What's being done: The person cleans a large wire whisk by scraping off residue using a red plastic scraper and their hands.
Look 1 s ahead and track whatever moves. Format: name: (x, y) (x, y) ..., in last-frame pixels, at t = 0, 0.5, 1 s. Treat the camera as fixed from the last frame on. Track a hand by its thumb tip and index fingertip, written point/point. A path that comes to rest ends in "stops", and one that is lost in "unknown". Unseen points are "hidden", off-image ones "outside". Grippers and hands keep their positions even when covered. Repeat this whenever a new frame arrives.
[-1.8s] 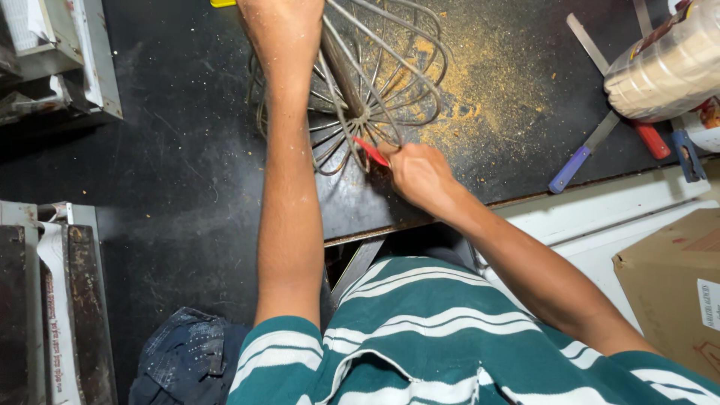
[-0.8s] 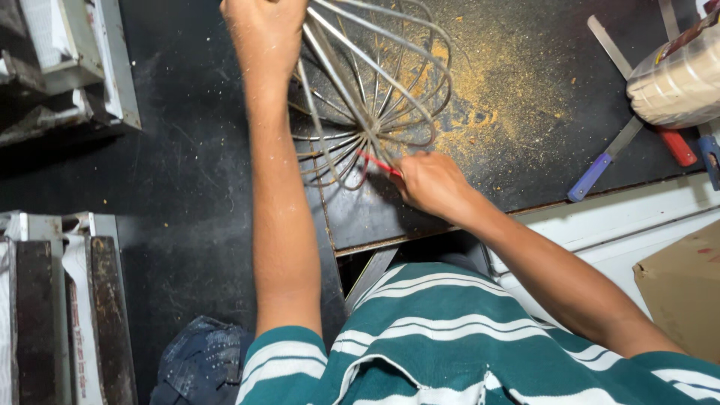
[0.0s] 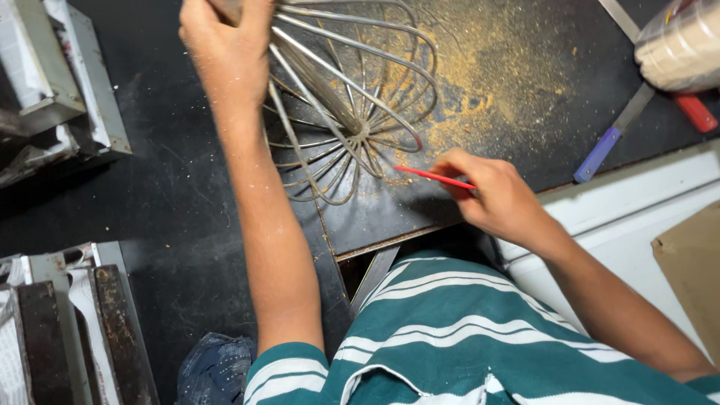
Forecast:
red plastic scraper: (436, 179) (389, 157) (380, 161)
right hand: (457, 194)/(435, 171) (413, 169)/(393, 146) (405, 178)/(388, 151)

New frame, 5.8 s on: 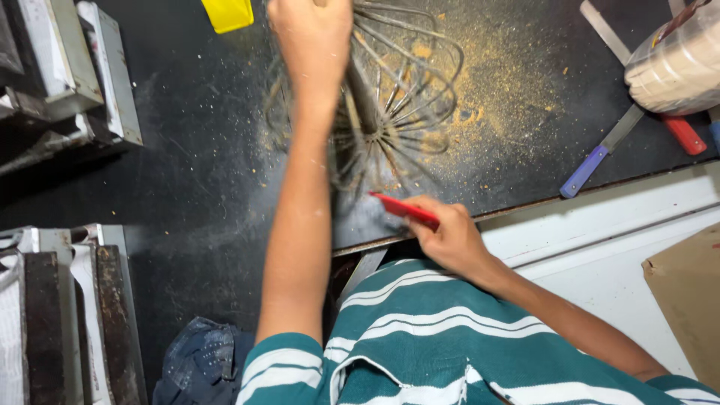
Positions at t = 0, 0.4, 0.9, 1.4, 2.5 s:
large metal wire whisk: (361, 90) (366, 85) (353, 84) (355, 84) (367, 76)
red plastic scraper: (406, 209) (417, 195) (398, 198) (393, 185) (413, 195)
left hand: outside/(320, 1) outside outside outside outside
right hand: (411, 222)/(402, 207) (414, 204)/(411, 194) (404, 210)/(398, 203) (411, 206)/(414, 201) (408, 212)/(408, 214)

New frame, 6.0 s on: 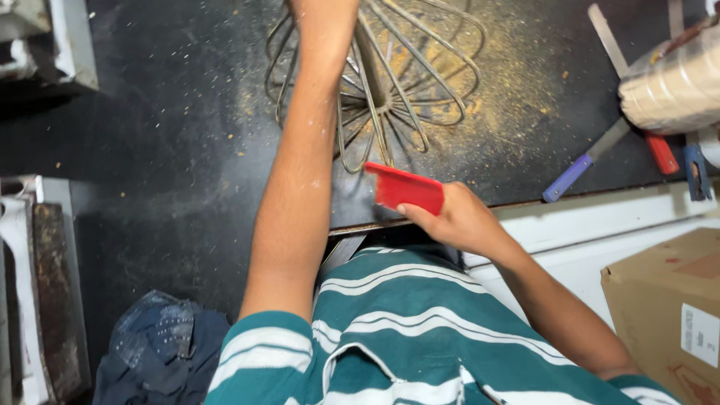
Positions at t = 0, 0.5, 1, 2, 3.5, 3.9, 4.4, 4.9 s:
large metal wire whisk: hidden hidden (378, 74) (379, 88) (400, 59) (403, 54) (381, 43) (382, 84)
red plastic scraper: (406, 190) (395, 198) (385, 209) (376, 188) (401, 177) (392, 174) (453, 178) (395, 203)
right hand: (399, 210)/(411, 211) (384, 223)/(379, 219) (382, 236)/(377, 224) (393, 213)/(401, 208) (407, 197)/(411, 193) (408, 196)/(423, 194) (447, 204)/(454, 204) (409, 225)/(402, 212)

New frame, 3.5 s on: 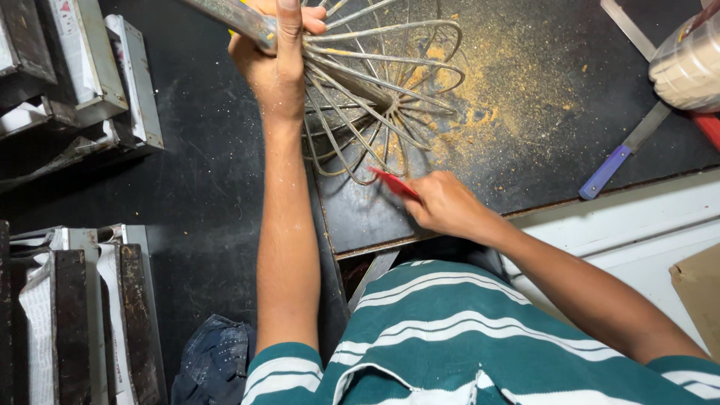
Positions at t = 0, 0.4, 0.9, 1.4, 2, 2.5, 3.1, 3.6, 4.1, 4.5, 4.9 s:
large metal wire whisk: (358, 84) (359, 80) (345, 75) (351, 108) (351, 104) (342, 101) (348, 96) (350, 96) (358, 98) (364, 100) (369, 102)
red plastic scraper: (397, 186) (389, 184) (445, 179) (393, 209) (412, 195) (409, 185) (435, 173) (420, 184) (407, 202) (407, 203) (415, 213)
left hand: outside/(307, 15) (311, 4)/(320, 16) outside/(292, 8) (166, 74)/(230, 100) (185, 87)/(246, 109) (201, 88)/(250, 105) (313, 18)/(315, 51) (302, 5)/(318, 41) unknown
right hand: (405, 203)/(410, 199) (407, 202)/(422, 199) (442, 203)/(452, 203) (408, 228)/(402, 217) (431, 205)/(434, 202) (432, 200)/(426, 195) (435, 196)/(445, 193) (416, 209)/(421, 213) (421, 224)/(431, 221) (422, 225)/(436, 223) (419, 236)/(430, 230)

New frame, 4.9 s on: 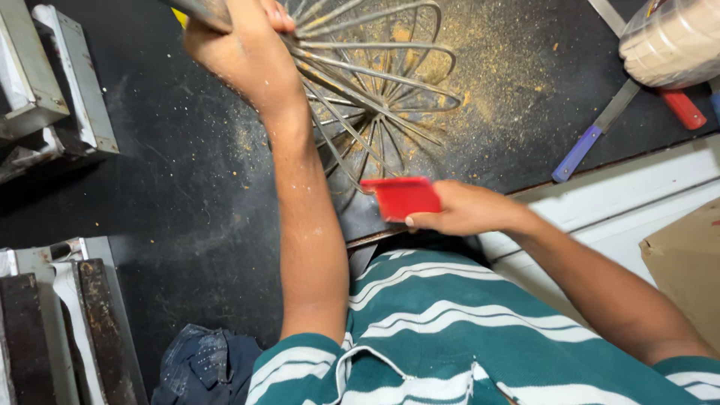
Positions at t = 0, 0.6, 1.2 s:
large metal wire whisk: (351, 81) (328, 54) (310, 71)
red plastic scraper: (404, 198) (431, 152) (420, 155)
left hand: outside/(260, 17) outside outside/(205, 47)
right hand: (410, 221)/(420, 214) (419, 177)/(417, 172) (415, 179)/(425, 183)

